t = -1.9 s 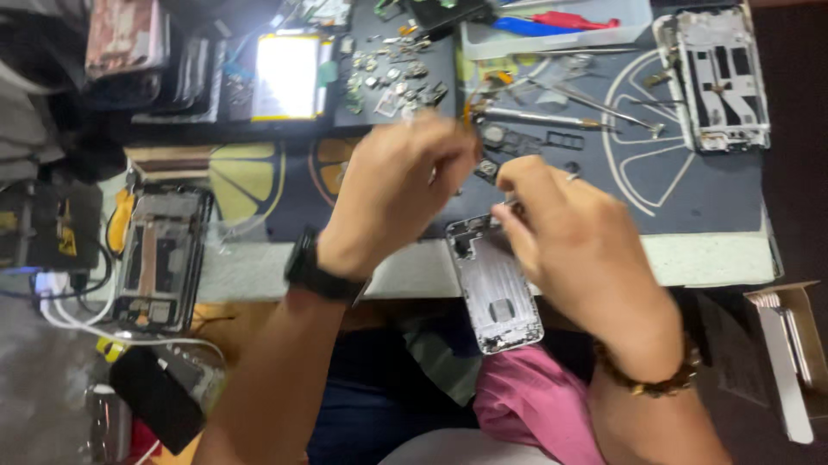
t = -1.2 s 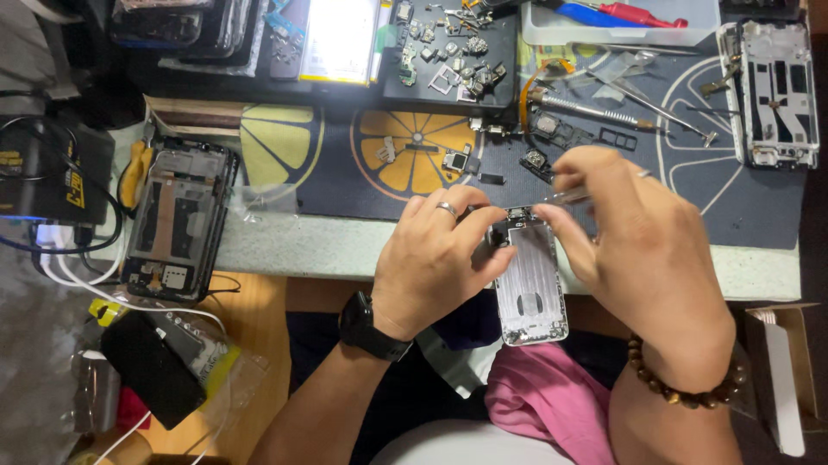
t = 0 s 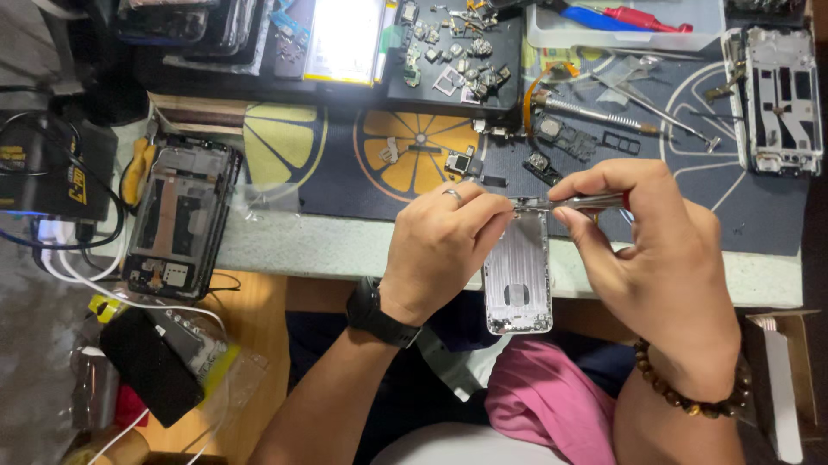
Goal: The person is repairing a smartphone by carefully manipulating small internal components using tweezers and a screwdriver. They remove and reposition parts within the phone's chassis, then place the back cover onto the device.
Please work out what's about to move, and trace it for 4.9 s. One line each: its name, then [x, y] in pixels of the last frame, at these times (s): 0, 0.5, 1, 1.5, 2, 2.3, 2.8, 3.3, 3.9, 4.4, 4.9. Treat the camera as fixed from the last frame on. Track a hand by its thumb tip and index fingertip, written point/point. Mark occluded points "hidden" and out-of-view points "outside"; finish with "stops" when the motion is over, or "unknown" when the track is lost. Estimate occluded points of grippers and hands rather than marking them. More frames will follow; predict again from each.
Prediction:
silver screwdriver with red cap: [582, 203] [569, 196] [559, 196] [551, 184] [562, 186] [562, 186] [543, 186] [550, 175] hidden hidden [529, 194]
left hand: [507, 216]/[505, 209] [493, 204]/[495, 193] [494, 203]/[492, 193] [493, 203]/[493, 193] [496, 205]/[496, 193] [495, 204]/[495, 195] [495, 204]/[496, 192] [494, 204]/[495, 192] [497, 207]/[496, 197] stops
right hand: [560, 211]/[591, 182] [536, 204]/[563, 178] [536, 216]/[546, 186] [520, 198]/[544, 166] [528, 195]/[555, 169] [529, 197]/[555, 171] [517, 196]/[539, 171] [525, 179]/[556, 154] [520, 185]/[541, 168] [515, 189]/[554, 165] [521, 200]/[528, 172]

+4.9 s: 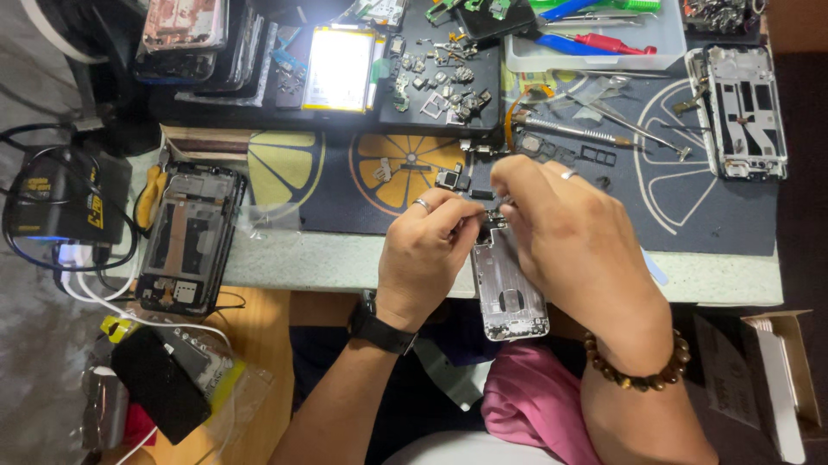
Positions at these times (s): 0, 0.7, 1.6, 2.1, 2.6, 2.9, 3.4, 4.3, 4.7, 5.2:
silver screwdriver with red cap: [505, 200] hidden [524, 189] [539, 195] [539, 209] [519, 230] hidden hidden [542, 213] [561, 194]
left hand: [477, 219]/[478, 209] [481, 218]/[479, 210] [484, 222]/[480, 212] [486, 226]/[480, 214] [478, 202]/[475, 195] [581, 131]/[578, 119] [551, 43]/[556, 49] [550, 142]/[541, 141] [521, 127]/[514, 123] [502, 255]/[490, 223]
right hand: [499, 206]/[501, 180] [501, 194]/[522, 168] [508, 200]/[519, 167] [517, 208]/[538, 178] [521, 220]/[541, 189] [518, 241]/[525, 208] [535, 236]/[530, 230] [519, 257]/[515, 251] [536, 222]/[553, 200] [537, 206]/[558, 182]

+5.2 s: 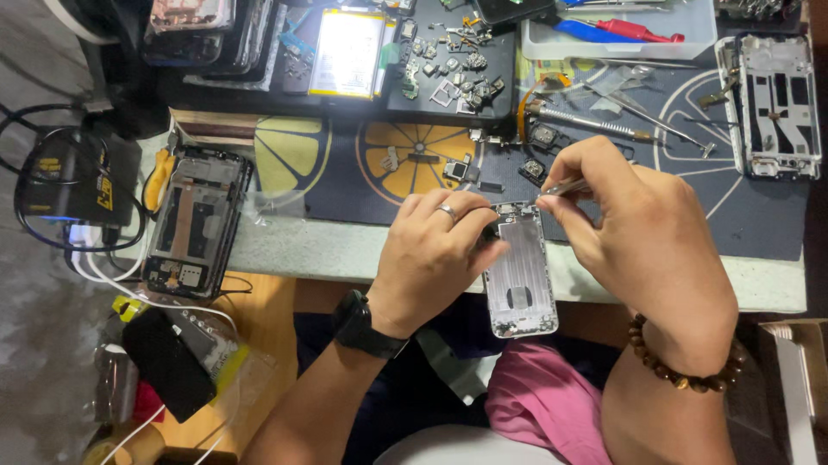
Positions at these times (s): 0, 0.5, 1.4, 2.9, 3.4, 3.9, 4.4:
silver screwdriver with red cap: [567, 187] [596, 210] [579, 240] [582, 215] [575, 213] [540, 183] [516, 180]
left hand: [504, 248]/[493, 215] [494, 242]/[480, 228] [497, 241]/[481, 222] stops
right hand: [541, 199]/[564, 174] [574, 218]/[595, 200] [572, 242]/[608, 248] [559, 214]/[601, 198] [554, 214]/[589, 195] [512, 197]/[537, 178] [498, 171]/[521, 158]

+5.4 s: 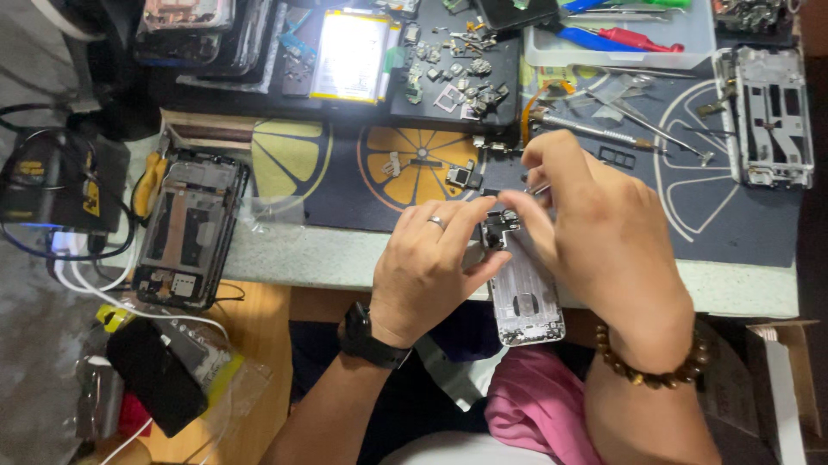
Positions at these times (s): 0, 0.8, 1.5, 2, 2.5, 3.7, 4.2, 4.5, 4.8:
silver phone chassis: [521, 278] [521, 277] [522, 277] [526, 276] [526, 269] stops
silver screwdriver with red cap: [537, 192] [530, 194] [526, 196] [538, 193] [586, 177] [627, 179] [572, 178] [563, 187] [539, 174]
left hand: [503, 257]/[490, 199] [503, 261]/[492, 198] [502, 259]/[494, 196] [506, 259]/[487, 226] [500, 230]/[494, 214] [492, 60]/[476, 47] [509, 257]/[496, 214] stops
right hand: [509, 196]/[540, 164] [510, 202]/[534, 164] [516, 205]/[522, 168] [524, 206]/[531, 178] [556, 183]/[587, 155] [594, 185]/[627, 157] [547, 189]/[569, 167] [546, 195]/[557, 170] [520, 177]/[547, 152]

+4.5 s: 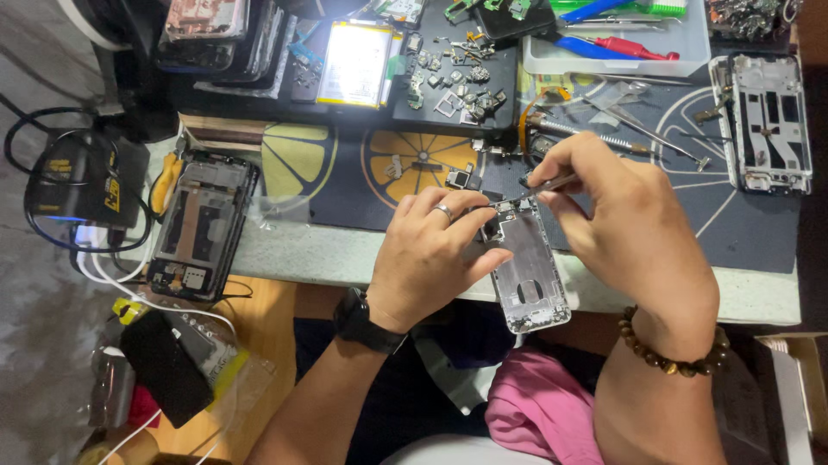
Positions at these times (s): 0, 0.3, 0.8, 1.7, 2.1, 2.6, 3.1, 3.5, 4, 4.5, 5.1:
silver screwdriver with red cap: [554, 185] [526, 172] [500, 182] [520, 176] [542, 166] [543, 165] [536, 171] [542, 176] [571, 182] [621, 166] [623, 180]
left hand: [504, 258]/[491, 213] [504, 256]/[488, 214] [502, 256]/[486, 212] [502, 257]/[486, 213] [503, 257]/[487, 213] [502, 257]/[486, 213] [502, 257]/[486, 213] [507, 257]/[501, 227] [507, 217]/[497, 196] [482, 75]/[469, 80] [503, 186]/[498, 183]
right hand: [539, 193]/[548, 169] [514, 177]/[538, 152] [527, 192]/[522, 174] [512, 188]/[533, 153] [523, 176]/[553, 151] [526, 174]/[559, 146] [522, 181]/[555, 149] [531, 183]/[548, 152] [550, 185]/[587, 154] [583, 170]/[631, 145] [596, 187]/[619, 173]

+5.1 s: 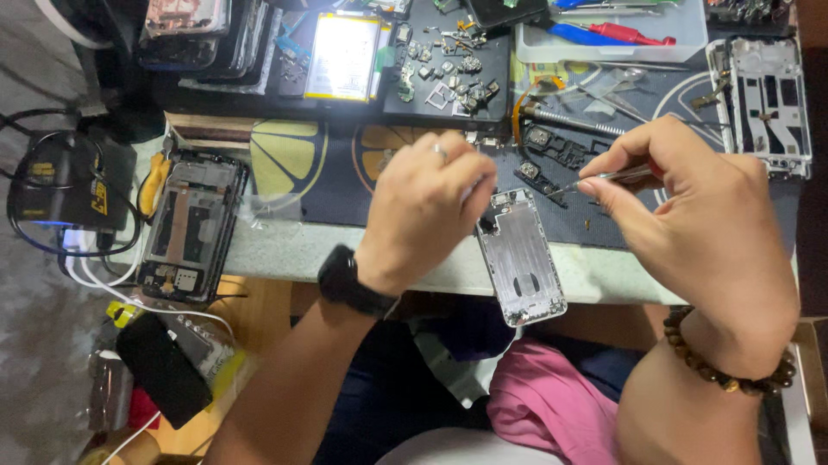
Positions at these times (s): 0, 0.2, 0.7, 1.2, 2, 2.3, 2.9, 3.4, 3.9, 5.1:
silver phone chassis: [520, 257] [516, 257] [506, 262] [505, 266] [479, 274] stops
silver screwdriver with red cap: [611, 177] [610, 202] [588, 257] [579, 261] [623, 221] stops
light blue curved tweezers: hidden hidden [616, 224] [616, 224] [622, 223] [607, 226] [543, 242] [516, 250] [518, 250] [527, 236]
left hand: [492, 179]/[487, 177] [493, 251]/[481, 208] [479, 236]/[473, 218] [484, 241]/[475, 218] [470, 233]/[473, 222] [468, 234]/[469, 220] [466, 231]/[459, 229] [464, 230]/[461, 223] [465, 230]/[457, 224] [472, 237]/[474, 221]
right hand: [587, 178]/[610, 163] [596, 193]/[621, 187] [600, 254]/[608, 238] [587, 258]/[595, 240] [633, 232]/[643, 228] [614, 237]/[626, 233] [554, 256]/[564, 245] [548, 276]/[530, 253] [546, 280]/[529, 256] [549, 262]/[545, 248]

